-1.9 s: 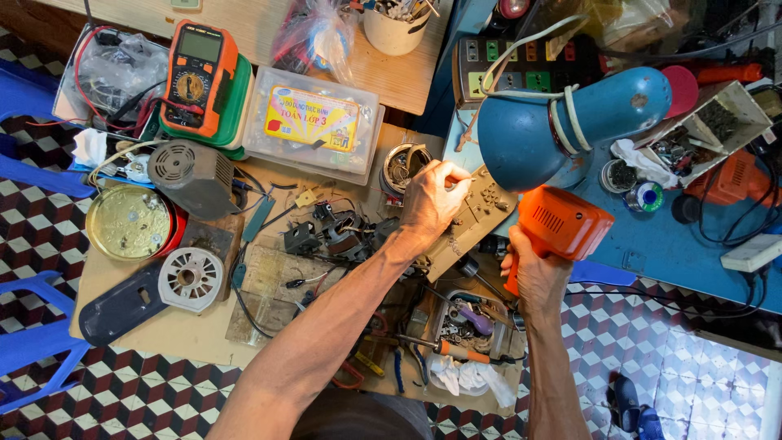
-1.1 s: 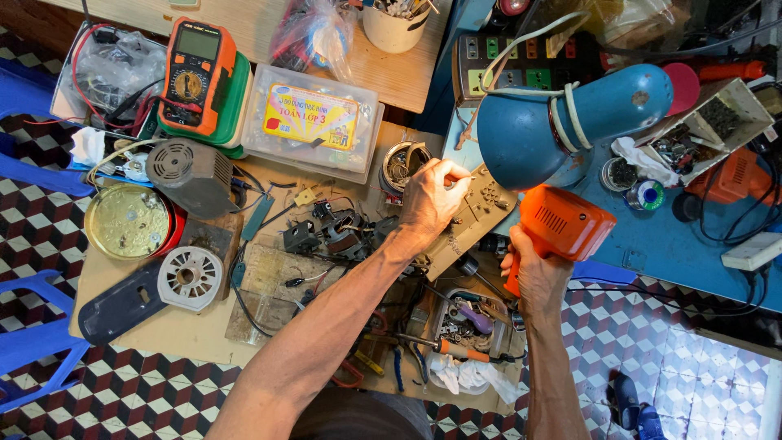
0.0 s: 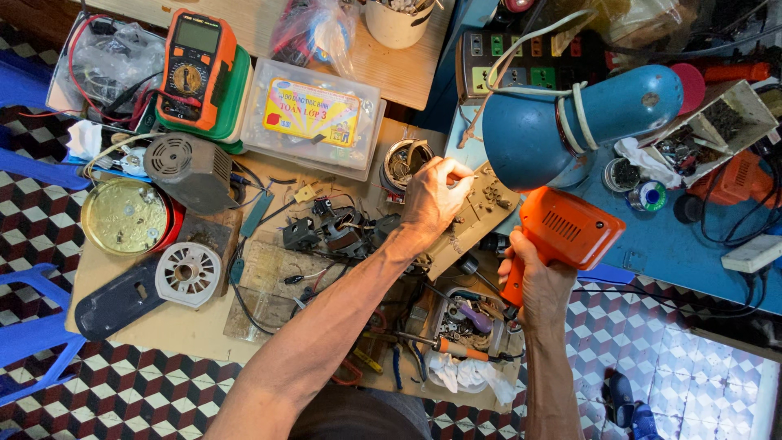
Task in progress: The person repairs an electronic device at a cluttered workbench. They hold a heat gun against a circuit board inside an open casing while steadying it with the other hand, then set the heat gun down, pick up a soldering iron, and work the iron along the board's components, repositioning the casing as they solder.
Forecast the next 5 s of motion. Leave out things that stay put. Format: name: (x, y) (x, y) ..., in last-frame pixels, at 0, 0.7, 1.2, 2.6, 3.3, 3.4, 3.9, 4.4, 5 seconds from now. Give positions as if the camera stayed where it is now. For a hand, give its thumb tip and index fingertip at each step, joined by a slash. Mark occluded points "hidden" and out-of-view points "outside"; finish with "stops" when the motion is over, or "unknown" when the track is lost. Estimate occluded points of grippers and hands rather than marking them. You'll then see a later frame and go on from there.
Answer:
orange pistol-grip heat gun: (563, 232) (544, 229) (541, 231) (542, 231) (536, 234) (534, 235) (537, 241) stops
left hand: (471, 179)/(465, 179) (470, 178)/(465, 179) (471, 180)/(466, 180) (483, 175)/(477, 167) (475, 174)/(468, 168) stops
right hand: (516, 236)/(520, 230) (500, 228)/(503, 228) (495, 228)/(499, 227) (499, 228)/(496, 230) stops

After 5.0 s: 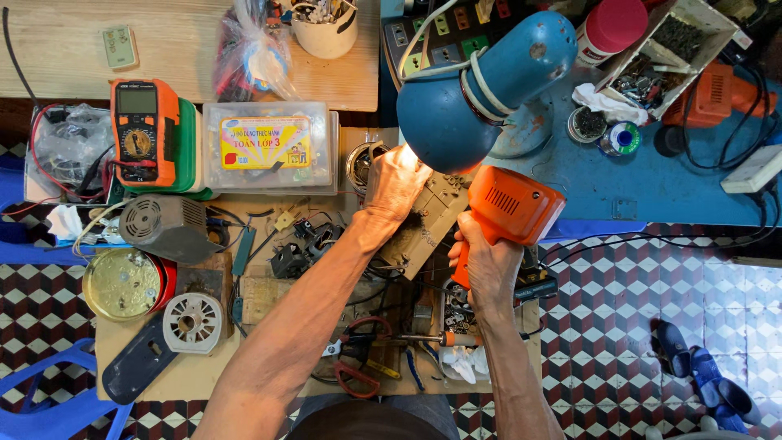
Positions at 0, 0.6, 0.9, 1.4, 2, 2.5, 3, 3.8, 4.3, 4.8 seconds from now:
left hand: (432, 160)/(421, 155) (435, 161)/(424, 152) (434, 160)/(425, 155) (439, 166)/(429, 169) (440, 167)/(433, 168) (439, 169)/(433, 163) (441, 165)/(433, 158) (444, 165)/(433, 155) (434, 164)/(429, 166) (422, 169)/(429, 166)

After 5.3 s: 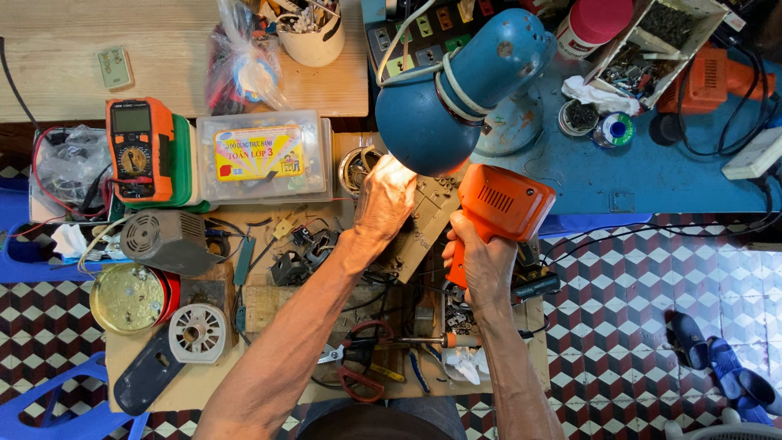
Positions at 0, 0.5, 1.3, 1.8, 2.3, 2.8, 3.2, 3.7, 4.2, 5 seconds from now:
left hand: (411, 175)/(419, 169) (408, 177)/(426, 158) (418, 290)/(376, 206) (416, 288)/(375, 207) (416, 288)/(375, 207) (423, 288)/(372, 206) (421, 286)/(370, 205) (420, 264)/(374, 196) (413, 171)/(414, 153) (418, 173)/(432, 152)
right hand: (457, 218)/(458, 217) (459, 216)/(460, 216) (466, 214)/(472, 209) (459, 217)/(466, 213) (462, 218)/(469, 213) (464, 218)/(473, 214) (463, 216)/(471, 213) (461, 216)/(470, 214) (454, 215)/(459, 212) (453, 215)/(458, 214)

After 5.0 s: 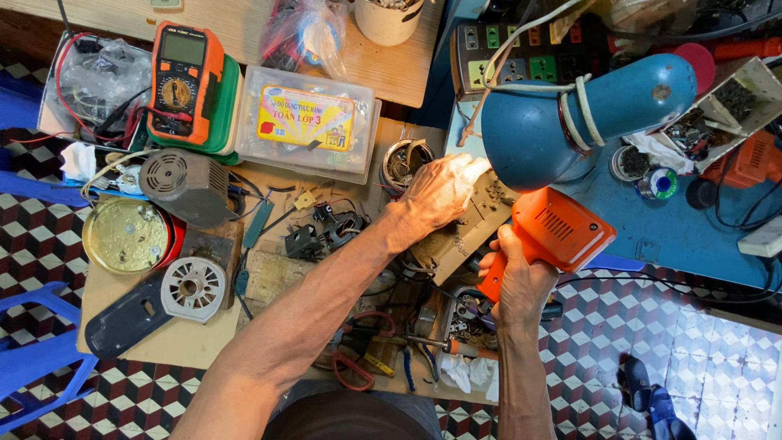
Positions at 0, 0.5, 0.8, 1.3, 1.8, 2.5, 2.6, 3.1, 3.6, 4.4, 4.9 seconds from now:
left hand: (470, 180)/(490, 162) (469, 186)/(485, 167) (463, 189)/(490, 161) (458, 193)/(489, 160) (457, 192)/(488, 161) (456, 190)/(487, 163) (455, 191)/(487, 163) (455, 194)/(485, 163) (456, 193)/(486, 165) (456, 201)/(487, 166) (456, 201)/(484, 169)

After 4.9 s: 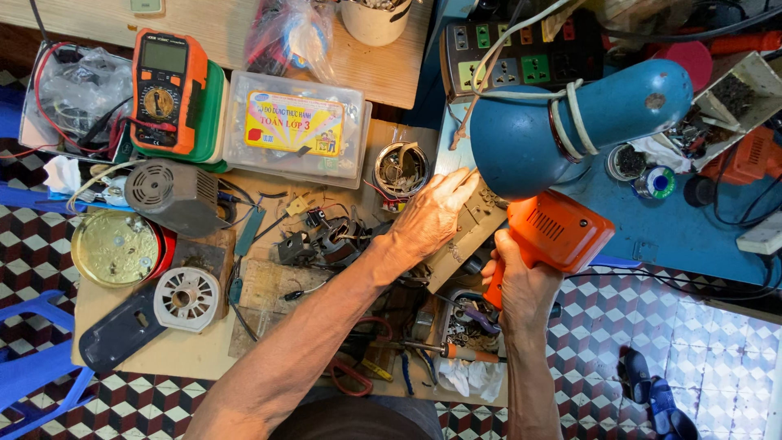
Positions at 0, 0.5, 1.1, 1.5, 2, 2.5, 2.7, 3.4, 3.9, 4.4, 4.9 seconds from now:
left hand: (449, 205)/(477, 173) (438, 211)/(455, 173) (437, 208)/(448, 175) stops

